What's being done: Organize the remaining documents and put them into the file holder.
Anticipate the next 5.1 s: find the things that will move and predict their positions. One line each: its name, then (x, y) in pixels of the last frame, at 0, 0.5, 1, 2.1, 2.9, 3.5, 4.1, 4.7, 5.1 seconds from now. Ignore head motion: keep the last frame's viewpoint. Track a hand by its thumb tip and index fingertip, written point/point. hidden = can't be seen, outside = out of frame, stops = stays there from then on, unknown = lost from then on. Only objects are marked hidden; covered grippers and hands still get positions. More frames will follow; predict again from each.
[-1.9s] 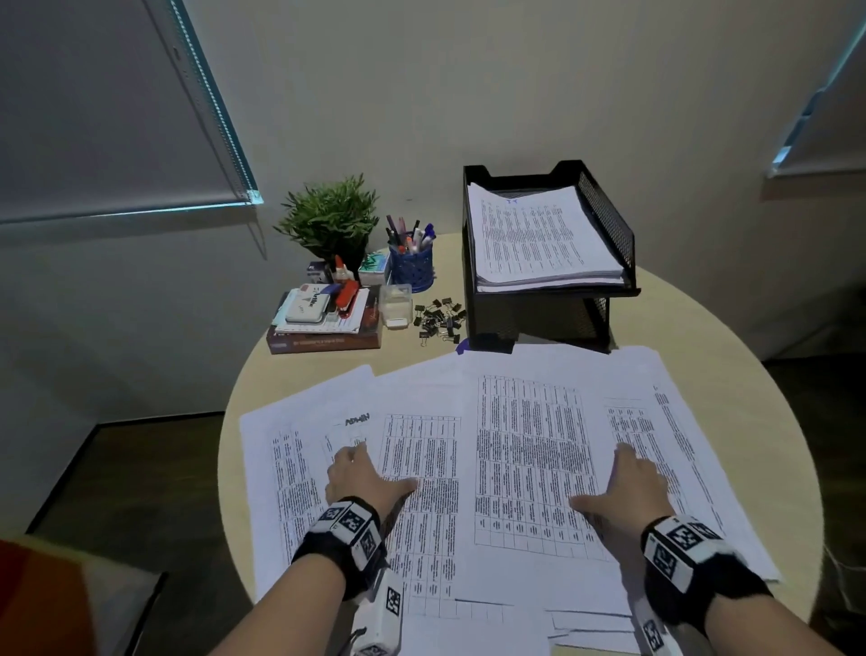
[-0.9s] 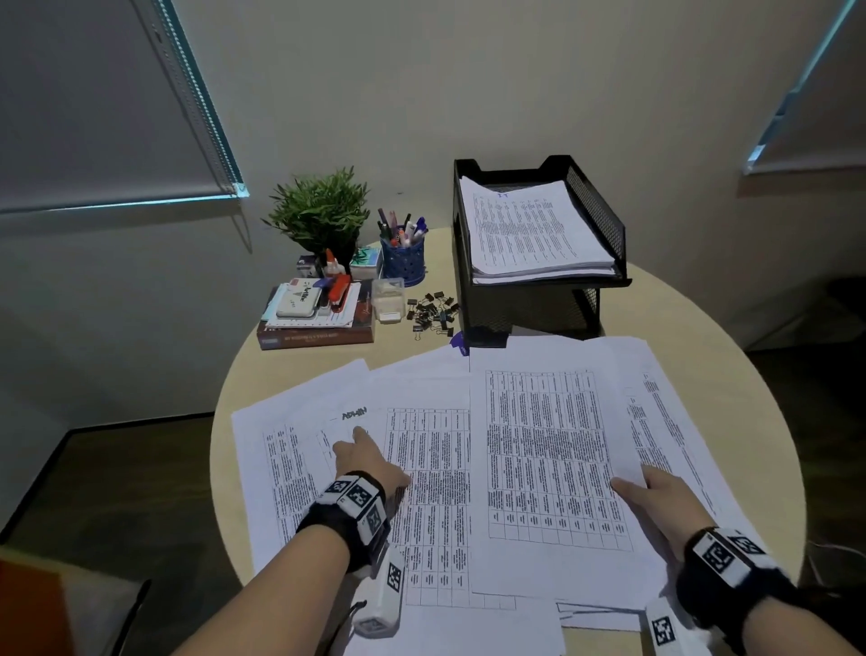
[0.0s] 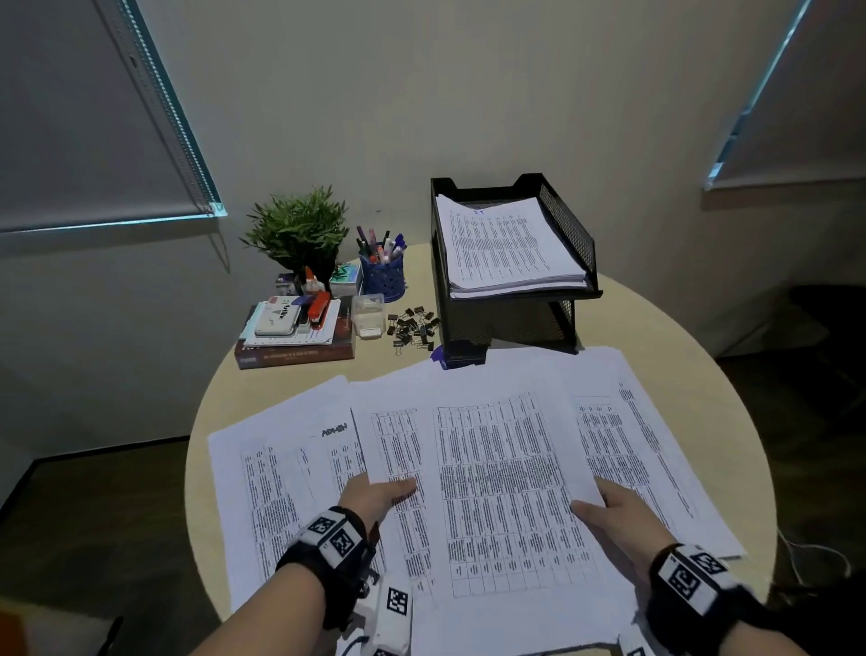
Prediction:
stack of printed papers marked ADMIN: (494, 494) (478, 485) (473, 487) (550, 475) (533, 510) (506, 492) (505, 485) stops
single printed sheet marked ADMIN: (345, 467) (345, 467) (345, 467) (345, 467) (345, 467) (345, 467) (356, 469) (296, 407) (323, 329)
left hand: (420, 470)/(367, 473) (411, 487)/(401, 478) (334, 482)/(328, 479) (391, 481)/(368, 458) (433, 432)/(433, 429) (373, 445)/(370, 438) (344, 453)/(351, 459) (275, 363)/(287, 363) (275, 289)/(284, 296)
right hand: (572, 509)/(563, 488) (574, 466)/(575, 466) (615, 484)/(614, 472) (675, 436)/(664, 445) (602, 493)/(600, 482) (560, 476)/(556, 469) (568, 479)/(563, 470) (562, 468)/(571, 451) (565, 475)/(569, 460)

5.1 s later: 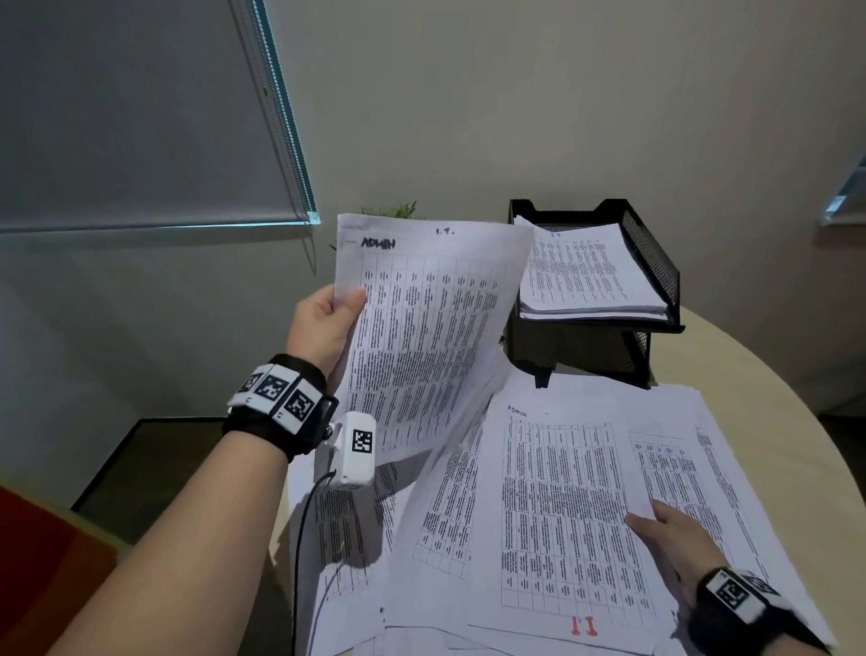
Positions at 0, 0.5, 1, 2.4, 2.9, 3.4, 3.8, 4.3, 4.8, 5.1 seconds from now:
stack of printed papers marked ADMIN: (558, 511) (555, 510) (549, 508) (544, 453) (548, 415) (550, 407) (551, 406) (573, 404) (586, 412) (606, 369)
single printed sheet marked ADMIN: (422, 338) (441, 298) (479, 299) hidden hidden hidden hidden hidden hidden hidden
left hand: (363, 296)/(370, 303) (373, 259)/(384, 260) (410, 275)/(420, 273) (486, 424)/(465, 434) (498, 382)/(487, 347) (504, 341)/(495, 329) (489, 353)/(495, 328) (494, 350)/(505, 346) (527, 410)/(520, 394) (532, 431)/(529, 430)
right hand: (623, 514)/(629, 500) (620, 515)/(615, 501) (614, 513)/(609, 498) (603, 467)/(602, 448) (575, 403)/(587, 380) (619, 373)/(619, 357) (617, 352)/(618, 343) (600, 403)/(614, 387) (606, 433)/(623, 445) (640, 393)/(648, 399)

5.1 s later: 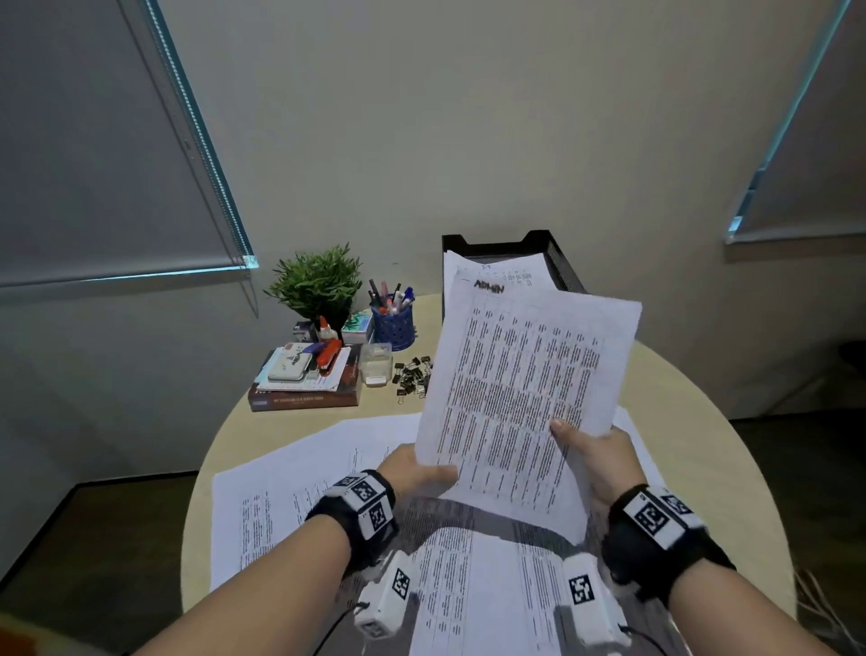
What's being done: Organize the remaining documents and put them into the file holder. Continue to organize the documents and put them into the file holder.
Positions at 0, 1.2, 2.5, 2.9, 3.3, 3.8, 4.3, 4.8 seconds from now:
stack of printed papers marked ADMIN: (521, 399) (511, 293) stops
stack of printed table sheets: hidden (554, 487) (554, 487) (469, 545) (526, 557) (557, 566) (580, 554) (633, 525)
left hand: (456, 467)/(455, 466) (464, 328)/(450, 322) (369, 561)/(320, 519) (381, 562)/(362, 552) (438, 571)/(422, 583) (458, 570)/(461, 563) (405, 562)/(350, 524) (393, 564)/(360, 538)
right hand: (554, 420)/(561, 426) (565, 335)/(563, 334) (604, 557)/(649, 515) (641, 566)/(659, 557) (626, 534)/(646, 554) (607, 553)/(610, 532) (650, 559)/(636, 539) (694, 534)/(671, 514)

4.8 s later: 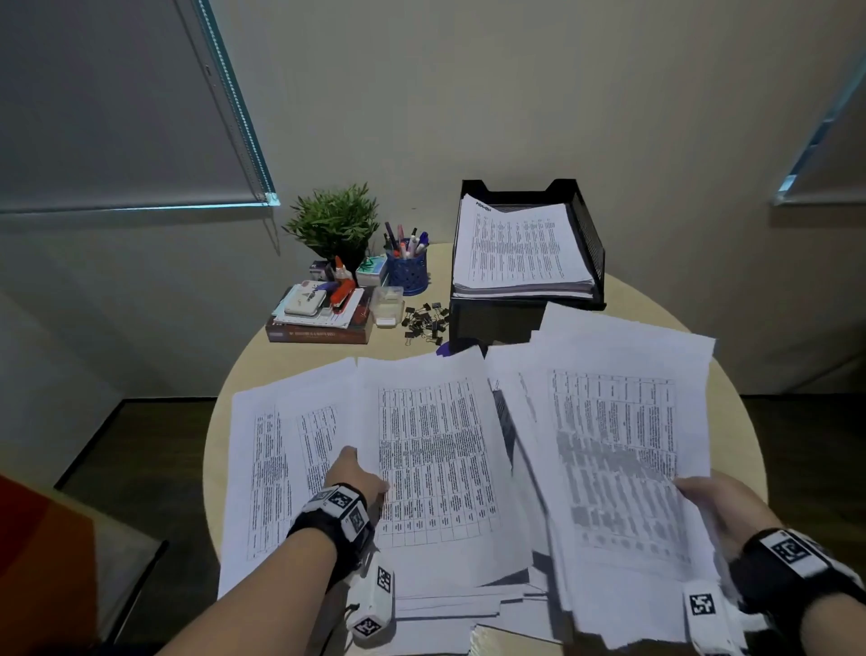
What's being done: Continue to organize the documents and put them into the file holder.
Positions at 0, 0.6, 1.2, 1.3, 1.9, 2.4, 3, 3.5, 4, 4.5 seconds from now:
stack of printed table sheets: (616, 473) (533, 488) (488, 485) (472, 481) (438, 467) (480, 465) (526, 475) (494, 490) (501, 449) (515, 306)
left hand: (385, 482)/(358, 459) (407, 484)/(410, 471) (426, 494)/(418, 486) (411, 485)/(403, 478) (375, 477)/(364, 474) (374, 478)/(359, 477) (417, 490)/(393, 483) (440, 496)/(430, 484) (459, 467)/(441, 448) (472, 331)/(445, 339)
right hand: (669, 484)/(652, 465) (625, 487)/(626, 473) (576, 480)/(595, 465) (586, 486)/(620, 469) (580, 498)/(626, 488) (635, 460)/(634, 451) (627, 456)/(623, 448) (546, 489)/(555, 476) (540, 448)/(543, 432) (553, 349)/(562, 316)

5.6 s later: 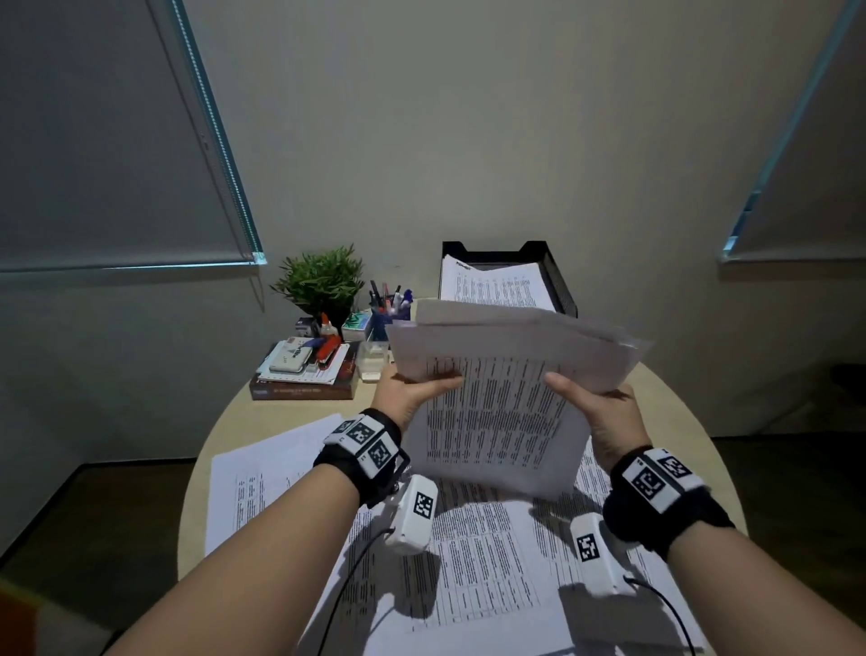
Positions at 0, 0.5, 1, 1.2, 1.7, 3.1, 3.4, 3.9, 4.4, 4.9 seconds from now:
stack of printed table sheets: (501, 402) (508, 401) (507, 397) (511, 393) (512, 395) (504, 411) (515, 401) (509, 410) (515, 476) (506, 486)
left hand: (470, 390)/(447, 348) (476, 371)/(450, 337) (466, 367)/(457, 340) (473, 356)/(454, 330) (459, 306)/(432, 309) (461, 390)/(446, 362) (466, 411)/(460, 383) (471, 431)/(461, 411) (493, 491)/(440, 469) (438, 554)/(452, 525)
right hand: (540, 383)/(555, 355) (559, 359)/(588, 322) (580, 329)/(574, 287) (572, 333)/(615, 280) (553, 381)/(566, 360) (547, 377)/(558, 356) (540, 403)/(553, 380) (527, 429)/(539, 417) (550, 481)/(559, 477) (547, 484)/(553, 474)

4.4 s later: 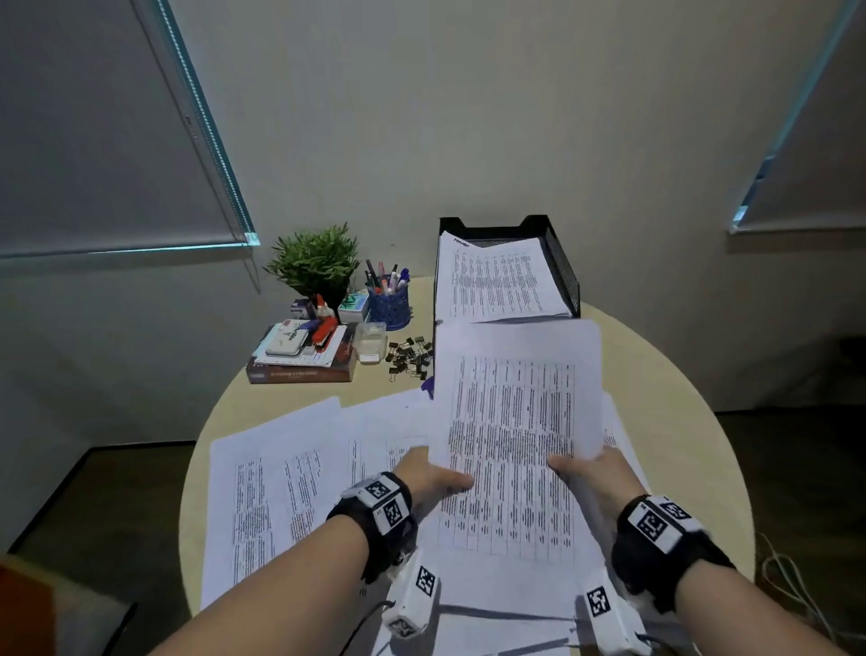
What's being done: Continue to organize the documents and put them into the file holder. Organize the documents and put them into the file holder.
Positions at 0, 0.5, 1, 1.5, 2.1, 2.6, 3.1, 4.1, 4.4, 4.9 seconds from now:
stack of printed table sheets: (514, 457) (506, 468) (503, 388) (496, 368) stops
bunch of loose printed sheets: (406, 453) (406, 453) (406, 453) (406, 453) (406, 453) (438, 510) (451, 532) (364, 548) (378, 540) (402, 536)
left hand: (491, 473)/(439, 450) (437, 536)/(451, 507) (451, 411)/(454, 393) (444, 381)/(435, 375) (415, 448)/(400, 436) (399, 516)/(367, 486) (367, 536)/(303, 493) (308, 507)/(312, 503) (307, 502)/(314, 508) (316, 512)/(316, 497)
right hand: (550, 462)/(559, 457) (547, 464)/(554, 454) (557, 435)/(545, 412) (544, 379)/(545, 377) (537, 457)/(543, 451) (503, 523)/(524, 499) (545, 555)/(545, 542) (454, 546)/(467, 540) (488, 515)/(491, 520) (503, 516)/(510, 520)

